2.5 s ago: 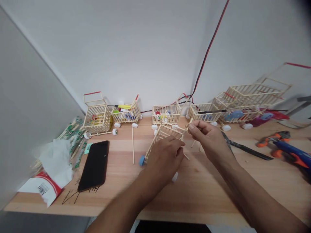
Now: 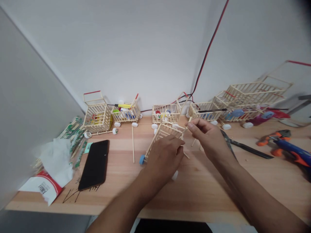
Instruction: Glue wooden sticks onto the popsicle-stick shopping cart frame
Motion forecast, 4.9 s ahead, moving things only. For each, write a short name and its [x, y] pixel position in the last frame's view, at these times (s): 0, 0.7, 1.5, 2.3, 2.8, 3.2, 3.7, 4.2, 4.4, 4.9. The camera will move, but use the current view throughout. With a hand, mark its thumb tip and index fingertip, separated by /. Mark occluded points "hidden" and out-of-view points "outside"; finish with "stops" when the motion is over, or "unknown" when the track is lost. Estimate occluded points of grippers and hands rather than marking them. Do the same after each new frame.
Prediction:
wooden stick shopping cart with a blue wheel: [160, 144] [161, 143] [169, 145] [170, 152] [170, 153] [170, 153] [170, 153] [172, 155] stops
left hand: [180, 146]/[186, 145] [180, 146]/[186, 145] [184, 146]/[188, 150] [160, 114]/[160, 117] [166, 119]/[164, 124] [165, 119]/[164, 125] [166, 119]/[164, 125] [168, 116]/[175, 113] [182, 123]/[190, 121] [182, 126]/[199, 121]

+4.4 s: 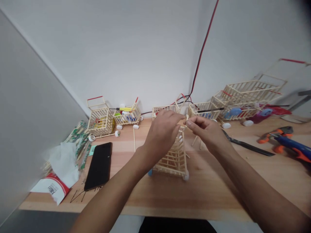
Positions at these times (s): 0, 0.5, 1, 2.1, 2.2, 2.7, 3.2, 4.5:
left hand: [179, 124]/[187, 121] [180, 126]/[196, 121] [183, 126]/[196, 121] [182, 125]/[192, 121] stops
right hand: [185, 122]/[186, 126] [186, 122]/[187, 126] [185, 122]/[186, 125] [197, 118]/[193, 121] [195, 119]/[191, 122] [187, 123]/[185, 125] [185, 123]/[185, 125] [186, 123]/[188, 126]

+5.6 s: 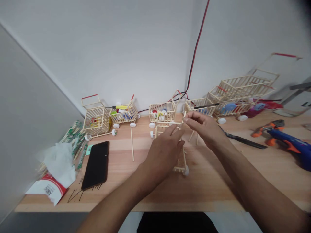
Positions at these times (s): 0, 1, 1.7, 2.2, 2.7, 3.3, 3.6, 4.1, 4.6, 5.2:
wooden stick shopping cart with a blue wheel: [169, 149] [171, 150] [169, 148] [168, 149] [164, 145] [157, 143] [153, 142] stops
short wooden stick: [184, 118] [185, 118] [184, 118] [184, 118] [183, 119] [180, 122] [179, 126] [182, 128] [180, 127] [181, 132]
left hand: [181, 141]/[187, 133] [166, 130]/[173, 126] [184, 144]/[183, 150] [182, 144]/[184, 148] [178, 145]/[181, 149] [170, 150]/[173, 153] [163, 153]/[169, 156] [158, 154]/[167, 156] [156, 153]/[164, 151] [161, 151]/[164, 153]
right hand: [183, 119]/[186, 122] [183, 119]/[187, 123] [184, 120]/[187, 122] [183, 120]/[186, 122] [183, 121]/[186, 123] [183, 119]/[179, 119] [184, 123]/[180, 122] [185, 128]/[181, 128] [189, 123]/[186, 126] [183, 149]/[181, 154]

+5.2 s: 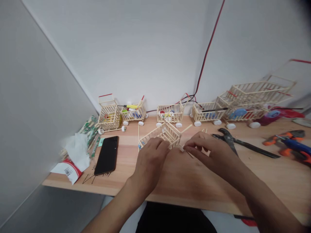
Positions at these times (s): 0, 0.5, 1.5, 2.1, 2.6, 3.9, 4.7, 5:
wooden stick shopping cart with a blue wheel: [160, 138] [158, 139] [161, 141] [161, 145] [174, 147] hidden [178, 150] [178, 150]
short wooden stick: [187, 129] [187, 129] [187, 129] [186, 126] [184, 113] hidden hidden hidden
left hand: [166, 147]/[169, 149] [182, 151]/[189, 143] [162, 136]/[165, 128] [156, 128]/[164, 123] [159, 131]/[161, 124] [159, 114]/[162, 112] [187, 115]/[190, 120] [187, 118]/[188, 122]
right hand: [188, 147]/[185, 151] [186, 150]/[188, 156] [194, 138]/[193, 138] [182, 142]/[180, 138] [179, 127]/[179, 133] unknown

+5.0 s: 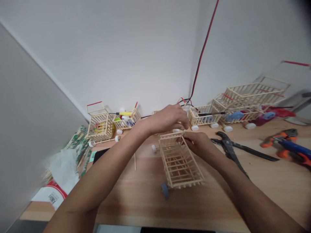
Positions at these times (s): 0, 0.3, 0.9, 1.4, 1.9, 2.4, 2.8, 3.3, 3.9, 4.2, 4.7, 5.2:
wooden stick shopping cart with a blue wheel: [178, 162] [179, 163] [179, 162] [177, 163] [178, 163] [178, 162] [178, 163] [177, 163] [178, 164] [179, 164] [178, 163] [176, 179]
short wooden stick: hidden hidden [183, 127] [182, 126] [184, 126] [182, 126] [182, 126] [182, 126] [183, 126] [183, 126] [184, 126] [176, 133]
long wooden stick: [135, 155] [135, 155] [135, 155] [135, 155] [135, 155] [135, 155] [135, 155] [135, 155] [134, 154] [134, 154] [133, 153] [131, 150]
left hand: [186, 128]/[187, 133] [185, 129]/[185, 135] [182, 120]/[188, 125] [174, 115]/[181, 117] [164, 126]/[158, 134] [160, 127]/[157, 137] [160, 127]/[158, 137] [153, 119]/[156, 115] [180, 128]/[186, 130] [178, 125]/[188, 124] [135, 147]/[133, 150] [124, 159]/[124, 161]
right hand: [181, 139]/[181, 145] [182, 139]/[181, 145] [183, 139]/[180, 145] [182, 140]/[180, 147] [182, 140]/[182, 146] [181, 140]/[180, 146] [181, 140]/[181, 147] [182, 140]/[180, 147] [182, 140]/[180, 145] [182, 140]/[180, 146] [181, 141]/[183, 147] [176, 149]/[177, 156]

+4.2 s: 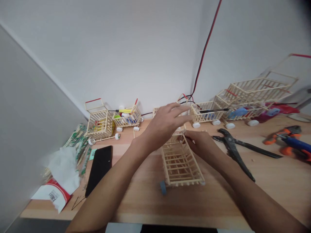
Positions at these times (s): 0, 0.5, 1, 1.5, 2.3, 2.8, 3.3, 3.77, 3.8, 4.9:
wooden stick shopping cart with a blue wheel: [180, 161] [180, 160] [178, 177] [164, 169] [173, 155] stops
short wooden stick: [185, 123] [186, 123] [178, 131] [167, 128] [181, 119] stops
long wooden stick: [134, 151] [134, 151] [132, 147] [127, 147] [161, 123] [167, 124] [164, 113] stops
left hand: [180, 122]/[190, 121] [136, 144]/[133, 148] [124, 156]/[125, 159] [119, 156]/[121, 154] [144, 134]/[147, 133] [148, 131]/[152, 132] [151, 116]/[153, 117] [153, 115]/[154, 117] stops
right hand: [184, 137]/[182, 143] [183, 138]/[185, 145] [177, 146]/[178, 154] [167, 141]/[169, 150] [194, 118]/[188, 116] [188, 116]/[185, 115] [186, 110]/[182, 109] [183, 111]/[179, 110] stops

